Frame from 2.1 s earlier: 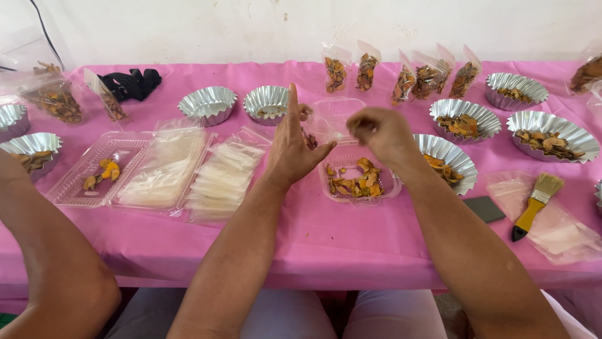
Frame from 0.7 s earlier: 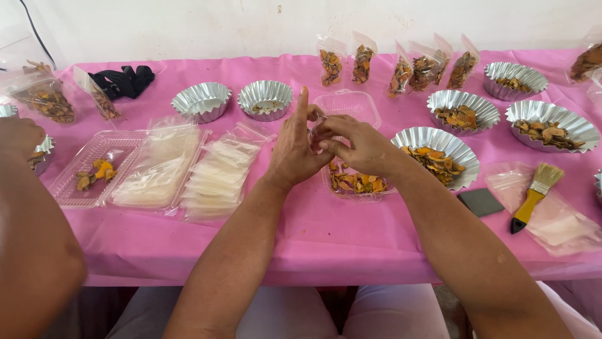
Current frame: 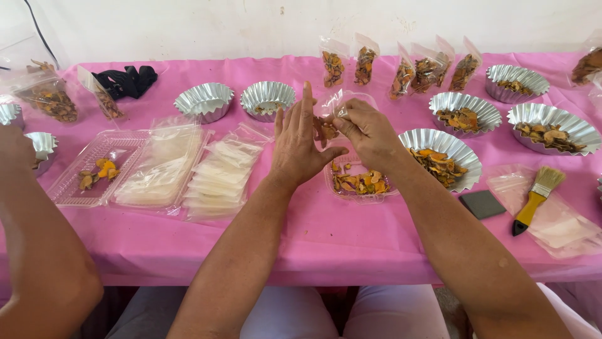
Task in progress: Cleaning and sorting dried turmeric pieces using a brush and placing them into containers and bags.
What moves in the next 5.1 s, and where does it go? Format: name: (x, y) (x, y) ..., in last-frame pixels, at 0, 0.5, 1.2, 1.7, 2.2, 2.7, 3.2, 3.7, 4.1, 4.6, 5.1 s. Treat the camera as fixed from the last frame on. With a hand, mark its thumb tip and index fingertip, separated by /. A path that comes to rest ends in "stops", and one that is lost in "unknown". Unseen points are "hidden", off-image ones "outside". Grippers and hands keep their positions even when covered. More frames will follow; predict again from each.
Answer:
small clear zip bag of turmeric: (326, 122) (328, 135) (310, 132) (308, 133) (311, 132) (314, 129) (318, 132) (323, 127) (322, 123) (313, 128) (313, 125)
bunch of dried turmeric slices: (365, 182) (365, 182) (365, 182) (365, 182) (332, 184) (328, 124) (277, 122) (273, 123) (274, 131) hidden hidden
left hand: (349, 150)/(307, 87) (349, 162)/(324, 98) (328, 144)/(303, 88) (325, 145)/(304, 94) (327, 145)/(307, 95) (329, 145)/(310, 94) (332, 145)/(310, 97) (332, 145)/(309, 96) (334, 144)/(310, 95) (336, 144)/(315, 96) (330, 139)/(305, 92)
right hand: (333, 119)/(332, 129) (331, 127)/(336, 148) (361, 117)/(361, 114) (358, 182)/(342, 167) (349, 176)/(335, 169) (372, 111)/(365, 95) (338, 113)/(326, 102) (324, 103)/(322, 93) (328, 104)/(322, 101) (302, 129)/(313, 131) (325, 122)/(321, 112)

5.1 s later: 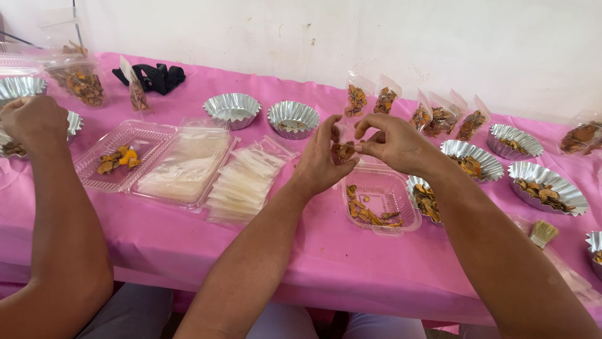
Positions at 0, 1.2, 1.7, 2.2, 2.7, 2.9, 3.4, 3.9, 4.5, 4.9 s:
pinch of dried turmeric pieces: (362, 213) (362, 213) (359, 206) (400, 151) (362, 137) (360, 136) (356, 137) (356, 137) (355, 137) hidden
left hand: (355, 164)/(340, 117) (353, 165)/(339, 117) (352, 164)/(337, 115) (354, 168)/(341, 116) (355, 172)/(344, 124) (355, 172)/(343, 125) (356, 166)/(340, 119) (355, 166)/(341, 123) (356, 162)/(335, 114) (361, 162)/(327, 107)
right hand: (358, 147)/(355, 138) (383, 129)/(374, 119) (360, 222)/(354, 211) (393, 153)/(389, 141) (356, 139)/(352, 136) (355, 141)/(350, 137) (358, 132)/(356, 130) (346, 147)/(344, 141) (348, 146)/(343, 131) (357, 140)/(350, 131)

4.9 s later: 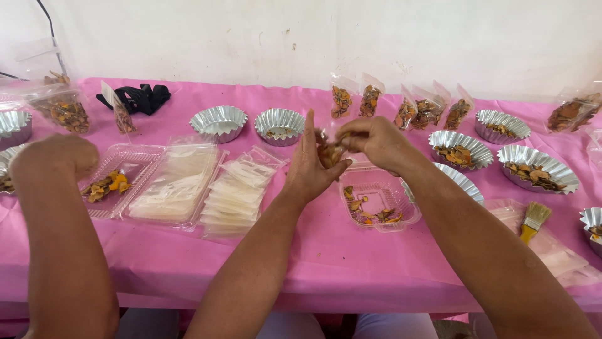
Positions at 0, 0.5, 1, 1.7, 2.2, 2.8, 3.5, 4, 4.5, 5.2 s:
small clear zip bag of turmeric: (328, 150) (336, 142) (340, 146) (340, 152) (336, 154) (326, 155) (326, 153) (329, 153) (322, 149) (319, 148)
left hand: (350, 164)/(310, 112) (340, 171)/(318, 119) (339, 172)/(325, 122) (339, 176)/(330, 125) (340, 173)/(328, 124) (331, 168)/(318, 119) (334, 167)/(317, 116) (337, 170)/(322, 123) (331, 165)/(312, 118) (330, 163)/(309, 115)
right hand: (343, 143)/(335, 134) (352, 122)/(347, 128) (355, 121)/(356, 126) (343, 137)/(345, 142) (339, 134)/(332, 149) (364, 210)/(353, 194) (354, 198)/(348, 190) (333, 137)/(330, 121) (370, 165)/(362, 168) (351, 212)/(344, 209)

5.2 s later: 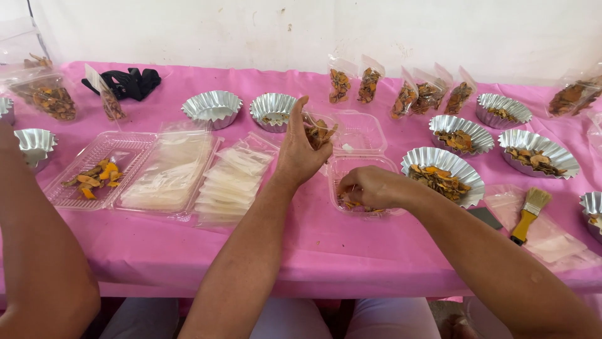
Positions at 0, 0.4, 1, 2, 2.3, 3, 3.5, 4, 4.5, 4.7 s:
small clear clamshell container: (362, 165) (362, 165) (362, 165) (362, 165) (362, 165) (371, 167) (362, 168) (339, 176) stops
pinch of small turmeric bits: (372, 206) (372, 206) (372, 206) (372, 206) (372, 206) (360, 204) (362, 203) (368, 142) (318, 108) (314, 114)
right hand: (351, 198)/(344, 195) (347, 208)/(345, 206) (323, 113)/(322, 109) (334, 113)/(326, 111) (373, 150)/(362, 148) (367, 208)/(360, 205) (373, 209)/(364, 209) (369, 153)/(356, 143) (327, 114)/(315, 110) (332, 112)/(319, 112)

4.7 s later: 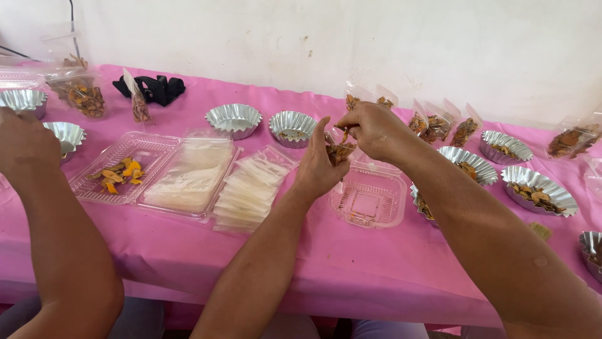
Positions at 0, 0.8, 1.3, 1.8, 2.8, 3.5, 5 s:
small clear zip bag of turmeric: (340, 150) (339, 149) (345, 153) (341, 153) (339, 154) (329, 143) (330, 144)
left hand: (347, 165)/(329, 117) (350, 165)/(330, 117) (350, 170)/(341, 120) (350, 168)/(339, 117) (346, 169)/(338, 119) (338, 153)/(318, 110) (341, 154)/(319, 107)
right hand: (351, 132)/(338, 131) (344, 132)/(341, 135) (346, 146)/(344, 145) (348, 144)/(338, 141) (362, 151)/(351, 161) (377, 152)/(367, 149) (357, 186)/(349, 182)

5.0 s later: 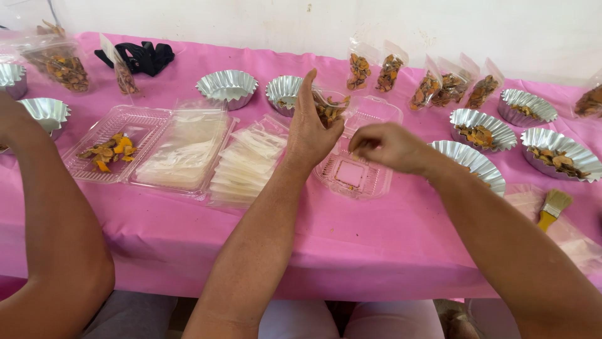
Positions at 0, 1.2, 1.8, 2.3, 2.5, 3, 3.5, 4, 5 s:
small clear zip bag of turmeric: (329, 110) (326, 108) (329, 107) (330, 113) (337, 114) (378, 68) (359, 78) (367, 101) (373, 115)
left hand: (342, 122)/(315, 68) (340, 121)/(311, 73) (343, 123)/(313, 73) (346, 125)/(319, 77) (349, 130)/(327, 78) (342, 105)/(333, 92) (342, 111)/(341, 102) (348, 124)/(351, 114) (355, 138)/(363, 129)
right hand: (359, 156)/(351, 151) (352, 187)/(348, 183) (375, 103)/(375, 95) (334, 105)/(336, 95) (345, 107)/(348, 105) (412, 50)/(417, 59) (383, 74)/(390, 62) (411, 102)/(392, 99) (417, 110)/(394, 108)

